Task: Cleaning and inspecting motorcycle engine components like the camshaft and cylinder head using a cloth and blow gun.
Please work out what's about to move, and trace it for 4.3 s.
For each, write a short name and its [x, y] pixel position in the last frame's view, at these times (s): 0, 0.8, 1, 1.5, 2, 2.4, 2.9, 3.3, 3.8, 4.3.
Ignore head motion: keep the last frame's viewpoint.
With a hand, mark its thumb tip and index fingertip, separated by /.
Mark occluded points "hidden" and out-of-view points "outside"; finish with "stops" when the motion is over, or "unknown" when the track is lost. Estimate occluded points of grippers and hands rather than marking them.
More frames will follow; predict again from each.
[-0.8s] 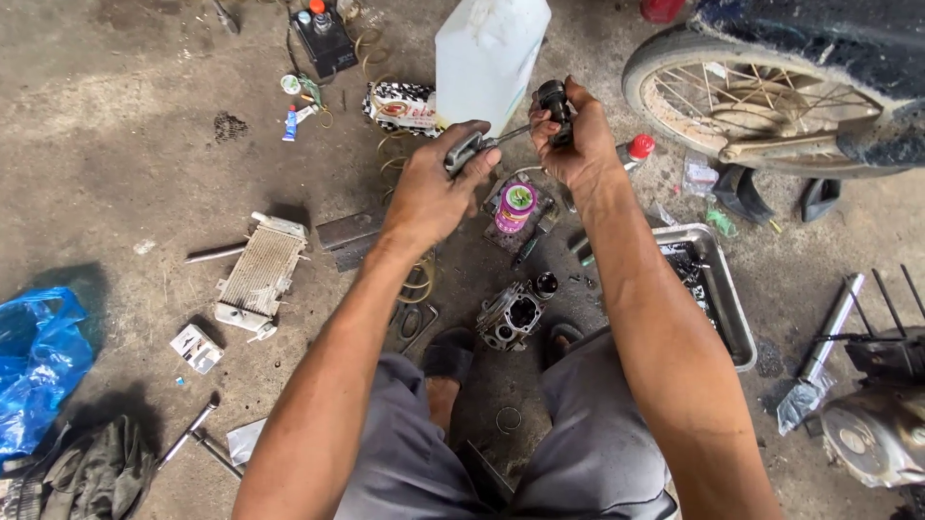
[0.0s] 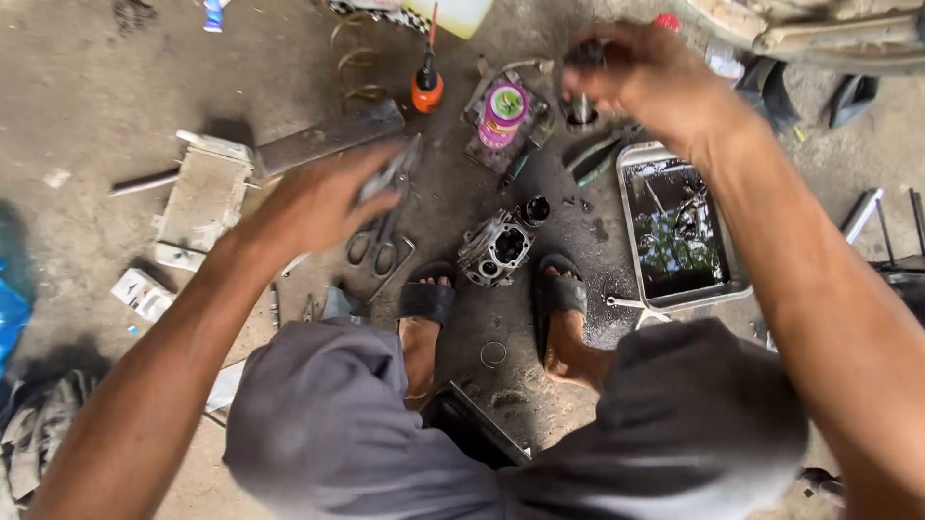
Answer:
metal camshaft with bearing: [582, 84] [571, 262] [568, 257] [577, 259] [546, 254] [527, 234] hidden hidden hidden hidden
metal air blow gun: [382, 176] [312, 284] stops
finned cylinder head: [494, 248] [497, 262] [492, 264] [445, 211] [476, 228] [483, 235] [494, 243] [491, 243] [480, 238] [477, 231]
left hand: [393, 201]/[403, 149] [496, 254]/[478, 237] [486, 256]/[477, 238] [453, 205]/[488, 216] [498, 231]/[507, 231] [454, 218]/[444, 216] [462, 216]/[461, 211] [462, 217]/[460, 207] [457, 224]/[454, 215] [456, 226]/[452, 211]
right hand: [568, 83]/[563, 52] [585, 262]/[585, 262] [583, 263]/[581, 260] [593, 267]/[593, 260] [558, 257]/[562, 253] [533, 237]/[538, 231] [510, 242]/[513, 226] [506, 243]/[511, 227] [508, 235]/[511, 227] [509, 229]/[512, 222]

